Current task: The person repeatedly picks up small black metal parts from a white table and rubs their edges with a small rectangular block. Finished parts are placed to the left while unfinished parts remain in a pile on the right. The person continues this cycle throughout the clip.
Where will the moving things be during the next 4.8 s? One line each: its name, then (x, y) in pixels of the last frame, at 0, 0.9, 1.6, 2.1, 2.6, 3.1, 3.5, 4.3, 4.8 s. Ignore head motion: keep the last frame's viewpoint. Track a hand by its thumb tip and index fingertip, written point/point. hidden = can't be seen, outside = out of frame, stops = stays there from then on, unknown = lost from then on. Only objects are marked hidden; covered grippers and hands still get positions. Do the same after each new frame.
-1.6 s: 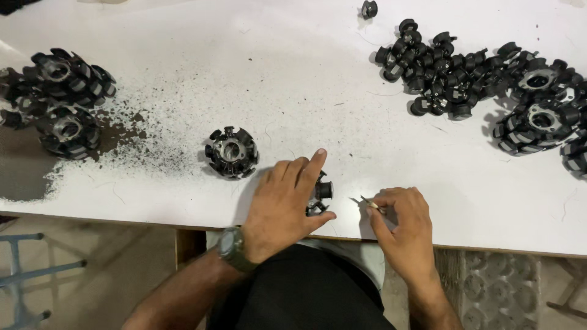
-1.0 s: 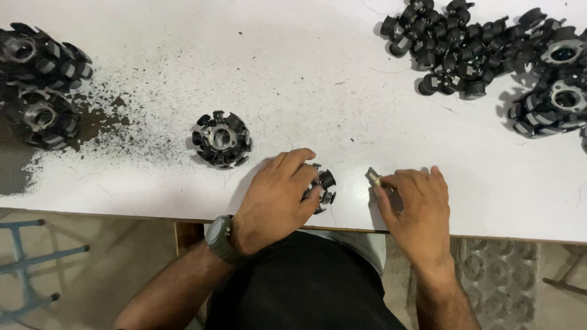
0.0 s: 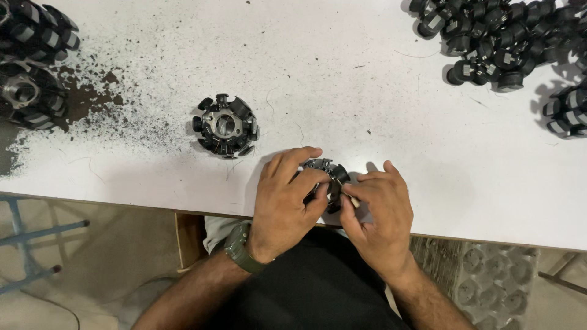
small blade tool with pale handle: (350, 197) (345, 194) (350, 187) (348, 188) (337, 190) (333, 190) (327, 180) (368, 191) (332, 190)
black stator with metal hub: (324, 185) (324, 183) (319, 181) (315, 181) (319, 188) (319, 187) (320, 186) (444, 107) (444, 107)
black stator with metal hub: (225, 125) (225, 125) (225, 125) (225, 125) (225, 125) (225, 125) (225, 125) (307, 183) (305, 181)
left hand: (325, 189)/(323, 180) (326, 185)/(321, 181) (314, 172)/(311, 163) (309, 175)/(309, 167) (311, 177)/(311, 166) (306, 182)/(310, 169) (308, 184)/(307, 171) (331, 199)/(313, 152) (308, 182)/(306, 174)
right hand: (343, 198)/(347, 189) (339, 194)/(343, 186) (342, 186)/(348, 178) (337, 187)/(344, 178) (329, 194)/(335, 185) (330, 196)/(335, 188) (334, 188)/(334, 179) (367, 195)/(376, 184) (324, 192)/(330, 181)

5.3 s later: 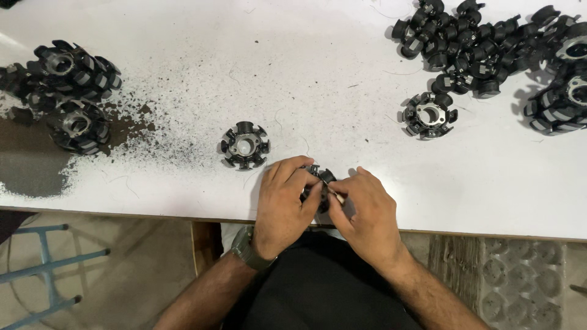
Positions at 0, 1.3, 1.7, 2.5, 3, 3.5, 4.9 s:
black stator with metal hub: (314, 189) (311, 189) (310, 190) (319, 193) (318, 194) (335, 197) (432, 163)
black stator with metal hub: (244, 146) (244, 146) (244, 146) (244, 146) (244, 146) (244, 146) (300, 186)
left hand: (318, 188)/(314, 186) (306, 183)/(304, 173) (305, 187)/(305, 180) (307, 186)/(305, 182) (306, 190)/(303, 184) (298, 183)/(290, 172) (302, 189)/(299, 180)
right hand: (331, 196)/(334, 187) (333, 190)/(338, 183) (331, 190)/(335, 182) (328, 202)/(330, 192) (327, 202)/(327, 191) (346, 197)/(349, 187) (322, 199)/(322, 187)

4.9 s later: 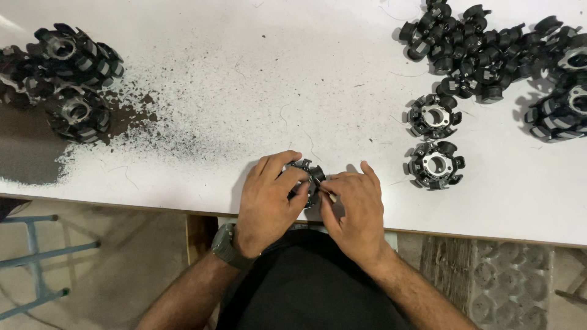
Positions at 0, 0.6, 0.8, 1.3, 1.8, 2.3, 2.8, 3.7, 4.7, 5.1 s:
small blade tool with pale handle: (328, 192) (325, 195) (329, 194) (323, 193) (324, 193) (340, 192) (330, 187) (323, 194) (450, 166) (460, 170)
black stator with metal hub: (303, 183) (303, 187) (304, 186) (302, 187) (301, 187) (300, 188) (305, 189) (306, 191) (496, 144) (496, 144)
black stator with metal hub: (77, 112) (77, 112) (77, 112) (77, 112) (77, 112) (77, 112) (77, 112) (77, 112) (80, 102) (189, 137)
left hand: (304, 187)/(301, 177) (306, 192)/(305, 183) (308, 184)/(303, 183) (305, 187)/(301, 188) (307, 186)/(302, 187) (295, 182)/(287, 169) (301, 187)/(298, 179) (293, 185)/(290, 182) (139, 101)/(69, 85) (166, 115)/(120, 53)
right hand: (323, 197)/(324, 186) (321, 196)/(321, 185) (322, 195)/(324, 185) (320, 196)/(320, 186) (319, 195)/(319, 186) (332, 190)/(335, 182) (323, 189)/(326, 179) (318, 196)/(320, 186) (444, 169)/(453, 171) (455, 173)/(466, 173)

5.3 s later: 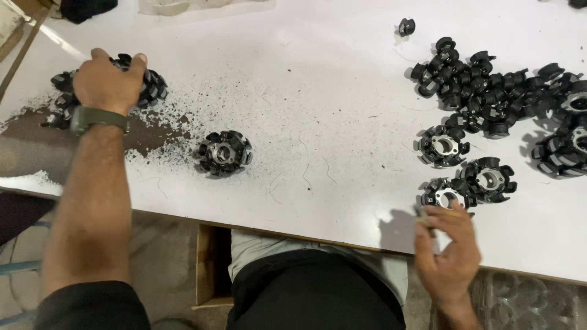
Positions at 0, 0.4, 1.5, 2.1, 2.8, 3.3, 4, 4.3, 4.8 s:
small blade tool with pale handle: (423, 215) (414, 203) (396, 226) (353, 227) (343, 229) (345, 227) (343, 226) (349, 227) (343, 229)
black stator with metal hub: (224, 152) (224, 152) (338, 214) (333, 216) (323, 217) stops
tall stack of black stators: (133, 81) (214, 114) stops
left hand: (148, 57)/(100, 51) (225, 119)/(193, 77) (351, 240)/(337, 192) (330, 221)/(325, 214) (322, 224)/(320, 217) (323, 218)/(317, 217) (324, 223)/(322, 216) (326, 217)/(321, 213) (323, 218)/(321, 211)
right hand: (418, 221)/(427, 215) (413, 206)/(419, 197) (392, 230)/(402, 219) (345, 226)/(352, 216) (334, 229)/(339, 217) (337, 227)/(343, 217) (336, 226)/(340, 216) (340, 228)/(348, 218) (337, 229)/(342, 219)

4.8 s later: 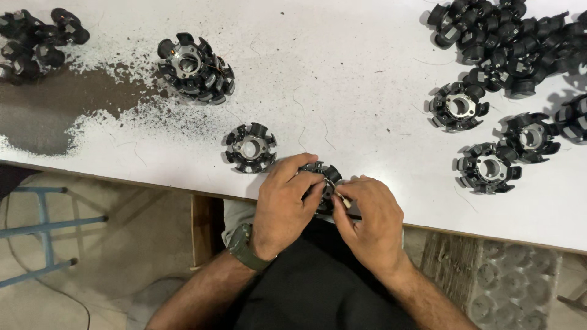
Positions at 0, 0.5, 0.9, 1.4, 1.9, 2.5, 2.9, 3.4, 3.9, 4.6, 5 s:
small blade tool with pale handle: (342, 198) (345, 199) (347, 198) (345, 195) (338, 191) (351, 185) (346, 183) (345, 181) (341, 195) (334, 188) (394, 138)
black stator with metal hub: (319, 187) (319, 188) (319, 188) (321, 187) (321, 187) (316, 186) (316, 185) (318, 187) (322, 189) (321, 190) (382, 142)
left hand: (320, 186)/(318, 179) (321, 186)/(318, 180) (316, 188)/(313, 184) (317, 187)/(315, 179) (316, 185)/(315, 179) (302, 175)/(297, 158) (313, 172)/(311, 161) (308, 187)/(313, 177) (315, 180)/(314, 171) (312, 189)/(311, 181) (267, 161)/(231, 120)
right hand: (335, 197)/(341, 187) (336, 198)/(342, 188) (337, 198)/(341, 187) (337, 195)/(340, 184) (337, 193)/(338, 185) (343, 183)/(349, 177) (338, 182)/(344, 176) (337, 181)/(341, 171) (331, 196)/(335, 186) (333, 190)/(334, 186) (384, 139)/(392, 133)

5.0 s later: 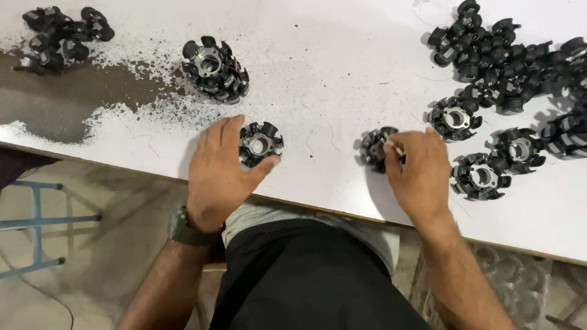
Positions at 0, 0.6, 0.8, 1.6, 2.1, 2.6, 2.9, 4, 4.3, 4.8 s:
small blade tool with pale handle: (394, 147) (367, 193) (351, 200) (348, 198) (354, 198) (347, 199) (356, 196) (353, 178) (356, 183) (346, 190)
black stator with metal hub: (383, 149) (408, 116) stops
black stator with metal hub: (259, 145) (325, 187) (326, 189) (327, 189) (326, 186) (326, 187) (324, 186) (328, 182) (328, 185) (331, 186)
left hand: (275, 161)/(244, 121) (333, 204)/(335, 184) (329, 194)/(325, 183) (326, 193)/(327, 184) (327, 186)/(321, 186) (325, 188)/(320, 188) (319, 181)/(312, 176) (319, 178)/(320, 168) (323, 176)/(325, 167) (317, 181)/(317, 174)
right hand: (385, 148)/(392, 141) (366, 200)/(376, 190) (348, 202)/(354, 191) (342, 200)/(346, 189) (346, 198)/(352, 189) (340, 195)/(343, 188) (347, 191)/(353, 183) (347, 181)/(351, 171) (345, 185)/(349, 174) (339, 192)/(342, 182)

